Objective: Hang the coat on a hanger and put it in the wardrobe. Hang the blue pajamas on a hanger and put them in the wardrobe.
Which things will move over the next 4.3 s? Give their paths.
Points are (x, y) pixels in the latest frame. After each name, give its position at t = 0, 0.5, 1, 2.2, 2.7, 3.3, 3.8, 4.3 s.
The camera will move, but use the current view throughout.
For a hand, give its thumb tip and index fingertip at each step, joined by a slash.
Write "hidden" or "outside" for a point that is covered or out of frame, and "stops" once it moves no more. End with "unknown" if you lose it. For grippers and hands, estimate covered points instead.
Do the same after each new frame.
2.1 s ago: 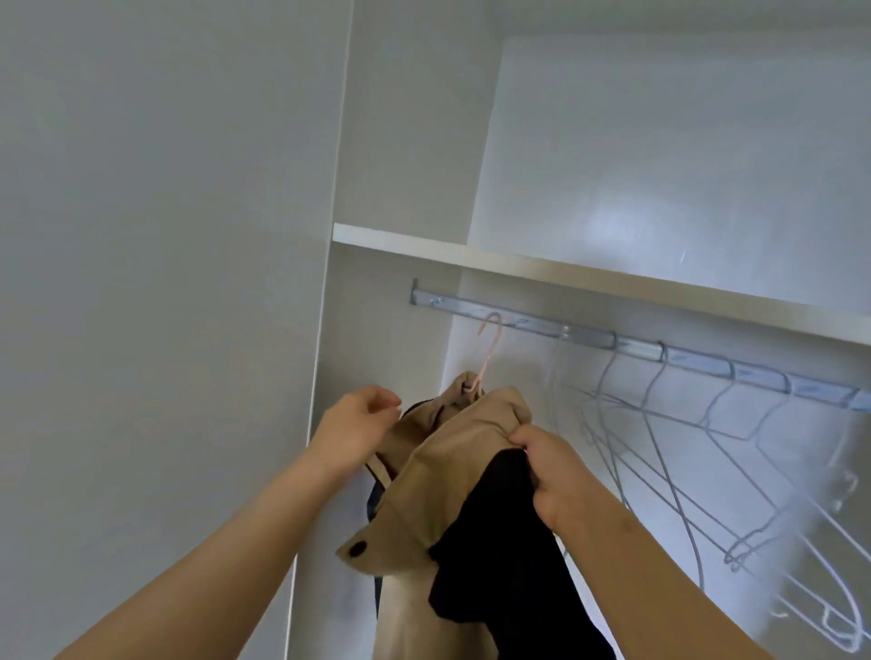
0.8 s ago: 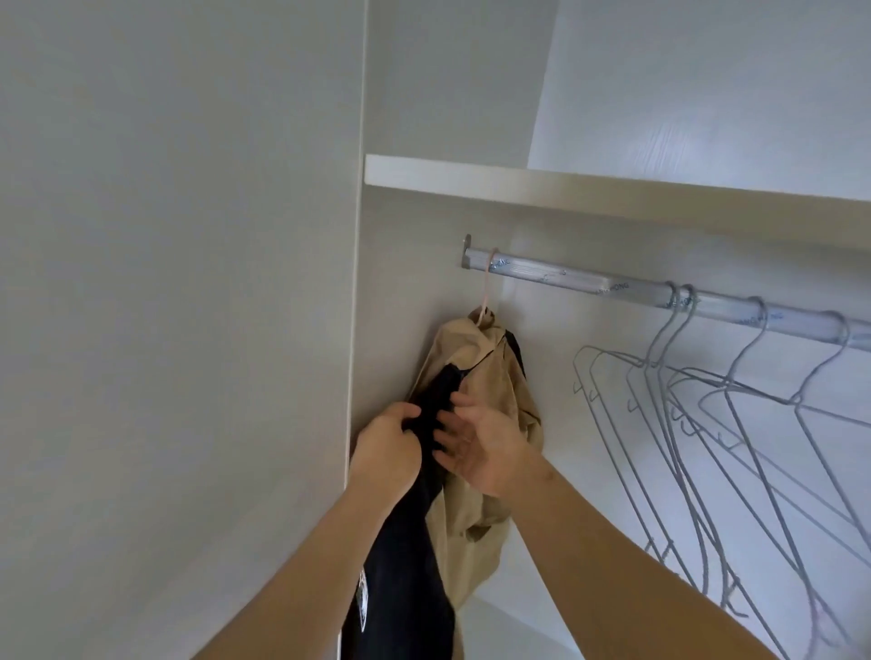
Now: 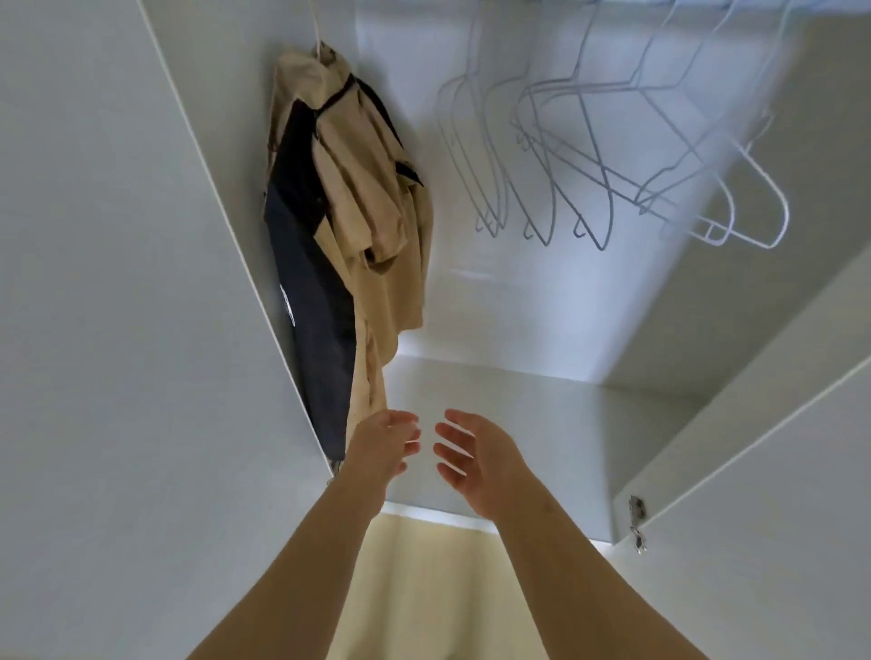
left hand: (409, 414)/(417, 422) (446, 625)/(450, 632) outside unknown
right hand: (448, 420)/(440, 418) outside unknown

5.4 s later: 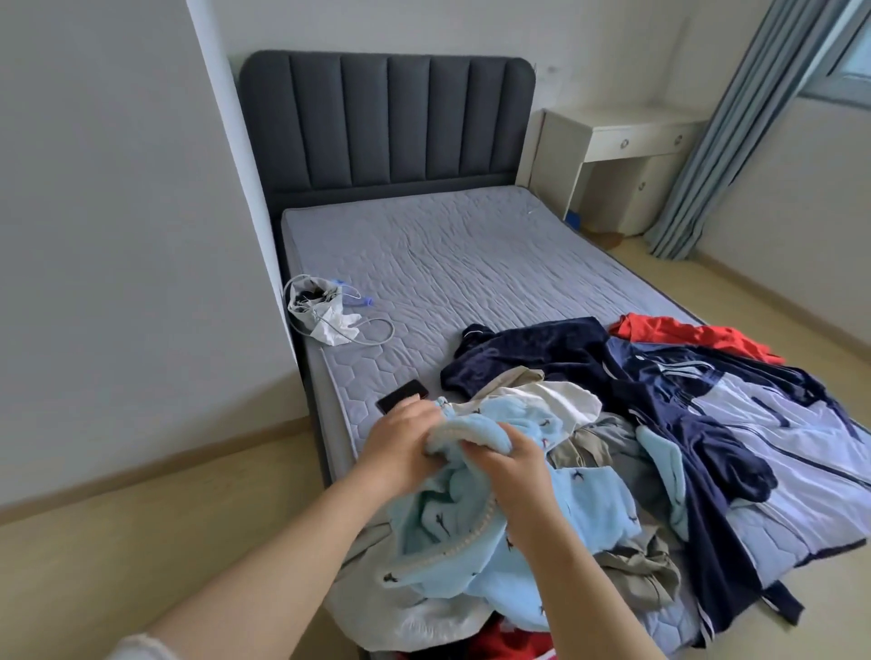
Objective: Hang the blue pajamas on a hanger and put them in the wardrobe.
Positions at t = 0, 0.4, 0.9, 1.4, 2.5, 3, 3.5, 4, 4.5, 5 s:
light blue pajama top: (497, 504) (491, 475) (381, 392) (118, 560) hidden hidden hidden hidden hidden hidden
left hand: (452, 458)/(454, 427) (448, 368)/(465, 369) (197, 231)/(215, 211) outside unknown
right hand: (460, 439)/(458, 429) (510, 471)/(512, 474) (424, 269)/(421, 248) (45, 381)/outside unknown

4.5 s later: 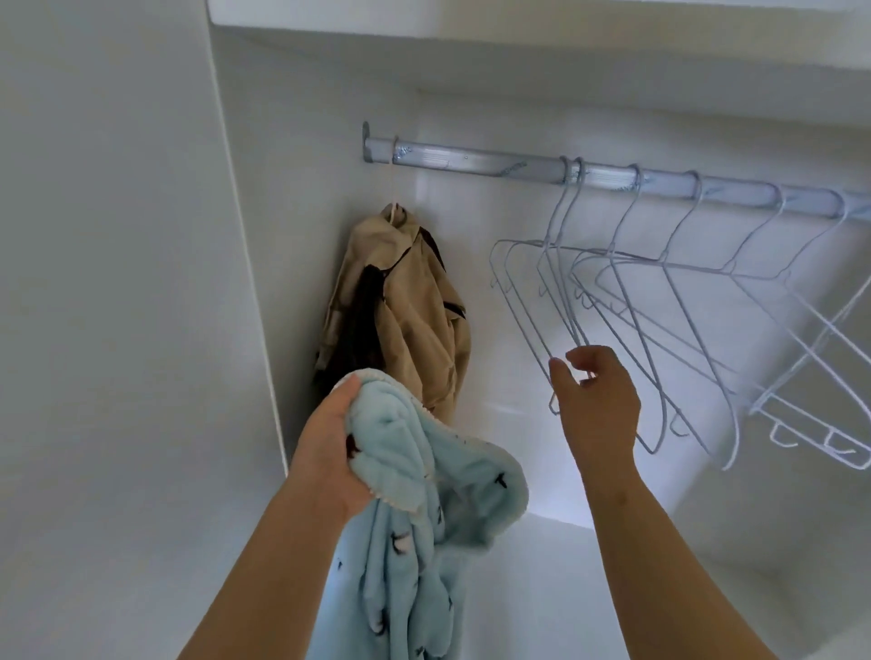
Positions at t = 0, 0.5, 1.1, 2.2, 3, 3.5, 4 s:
light blue pajama top: (408, 510) (468, 440) (466, 418) (399, 494) (374, 630) outside outside
white wire hanger: (542, 299) (556, 291) (543, 303) (490, 345) (529, 565) outside (537, 647)
left hand: (362, 370)/(394, 389) (415, 325)/(444, 338) (404, 313)/(444, 325) (357, 357)/(380, 378) (354, 434)/(373, 458) (441, 480)/(454, 473) (497, 524)/(493, 522)
right hand: (554, 358)/(563, 350) (594, 341)/(583, 307) (584, 334)/(585, 326) (517, 407)/(537, 435) (633, 553)/(636, 629) (583, 594)/outside (570, 542)/(580, 600)

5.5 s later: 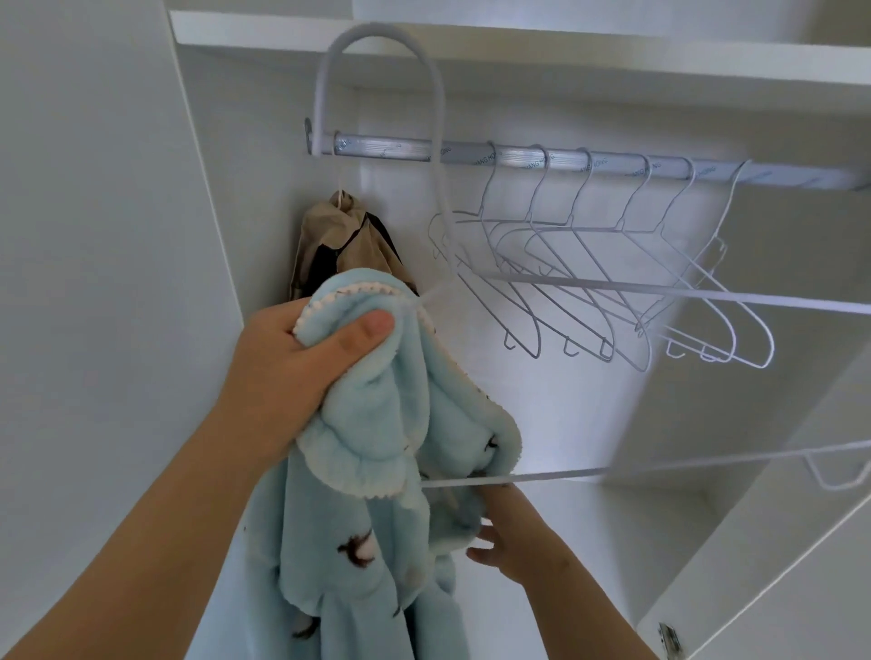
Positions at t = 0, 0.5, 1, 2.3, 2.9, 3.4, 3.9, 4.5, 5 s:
light blue pajama top: (374, 469) (390, 492) (405, 521) (438, 554) (463, 559) (466, 550) (436, 517) (466, 524) (491, 534)
white wire hanger: (456, 374) (441, 411) (432, 443) (412, 492) (429, 533) (444, 459) (443, 465) (483, 466) (507, 454)
left hand: (406, 309)/(386, 326) (359, 356)/(347, 355) (384, 413)/(368, 389) (413, 459)/(404, 460) (450, 529)/(428, 532) (454, 408)/(439, 411) (431, 361)/(433, 377) (452, 403)/(436, 385) (472, 387)/(465, 380)
right hand: (456, 478)/(454, 482) (537, 447)/(506, 455) (587, 441)/(536, 454) (609, 476)/(631, 491) (636, 436)/(635, 441) (466, 476)/(466, 473) (515, 433)/(554, 487) (570, 409)/(591, 474) (556, 435)/(586, 473)

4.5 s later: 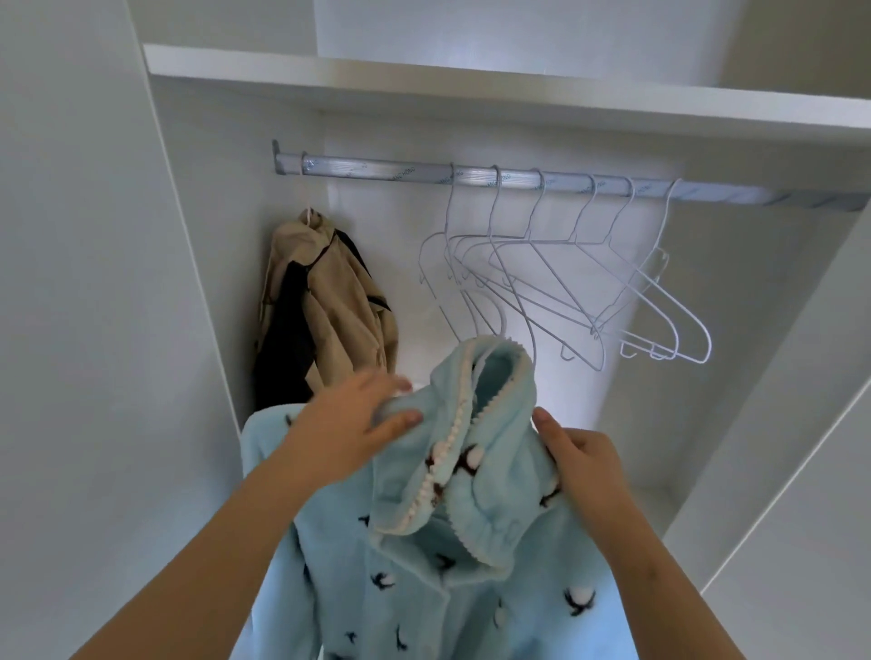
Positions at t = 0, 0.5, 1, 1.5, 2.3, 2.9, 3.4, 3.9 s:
light blue pajama top: (442, 524) (467, 532) (475, 514) (484, 485) (411, 333) (374, 333) (382, 370) (382, 370)
white wire hanger: (456, 463) (477, 451) (488, 433) (490, 399) (407, 236) (377, 240) stops
left hand: (424, 403)/(408, 389) (442, 389)/(436, 383) (402, 411)/(412, 411) (362, 406)/(375, 406) (329, 254)/(337, 253) (330, 271)/(336, 268) (368, 352)/(376, 348) (484, 609)/(494, 614)
right hand: (532, 404)/(553, 463) (520, 429)/(550, 462) (512, 440)/(512, 444) (489, 419)/(485, 410) (408, 244)/(410, 240) (363, 261)/(368, 253) (398, 373)/(393, 365) (534, 646)/(528, 647)

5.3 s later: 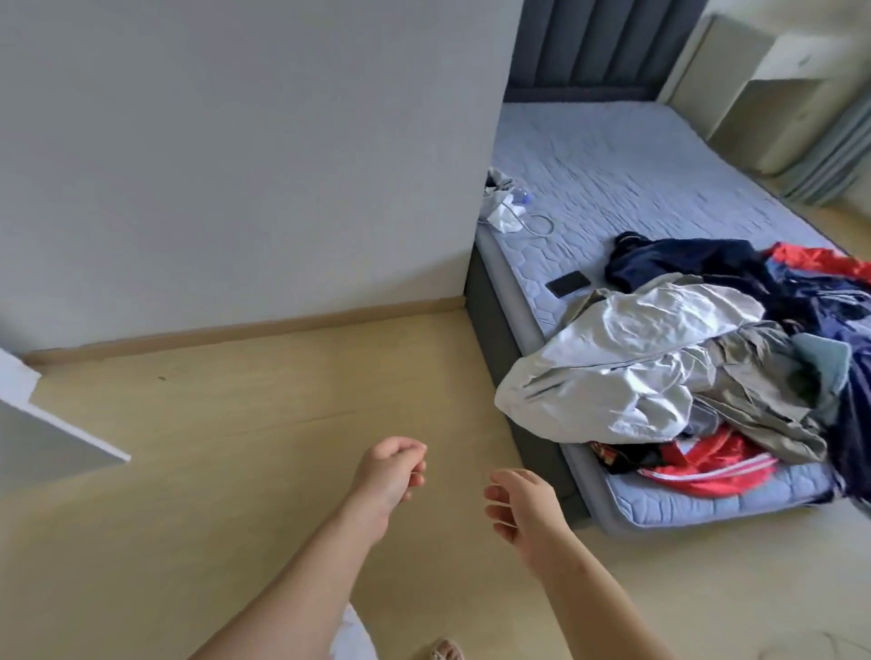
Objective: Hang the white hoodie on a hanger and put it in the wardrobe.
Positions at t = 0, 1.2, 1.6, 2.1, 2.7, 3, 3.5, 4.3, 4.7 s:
white hoodie: (626, 365) (626, 365) (626, 365) (635, 366) (629, 352) (646, 313) (691, 247) (654, 300) (648, 308)
left hand: (419, 449)/(426, 452) (589, 323)/(596, 326) (577, 349)/(570, 346) (572, 362)/(549, 342) (591, 315)/(590, 319) (683, 193)/(689, 194) (776, 52)/(786, 57) (643, 228)/(670, 215) (671, 245)/(667, 254)
right hand: (493, 482)/(486, 482) (645, 373)/(644, 368) (636, 384)/(645, 394) (637, 391)/(641, 386) (654, 371)/(653, 363) (736, 302)/(735, 289) (838, 144)/(851, 129) (702, 228)/(698, 228) (705, 225)/(699, 232)

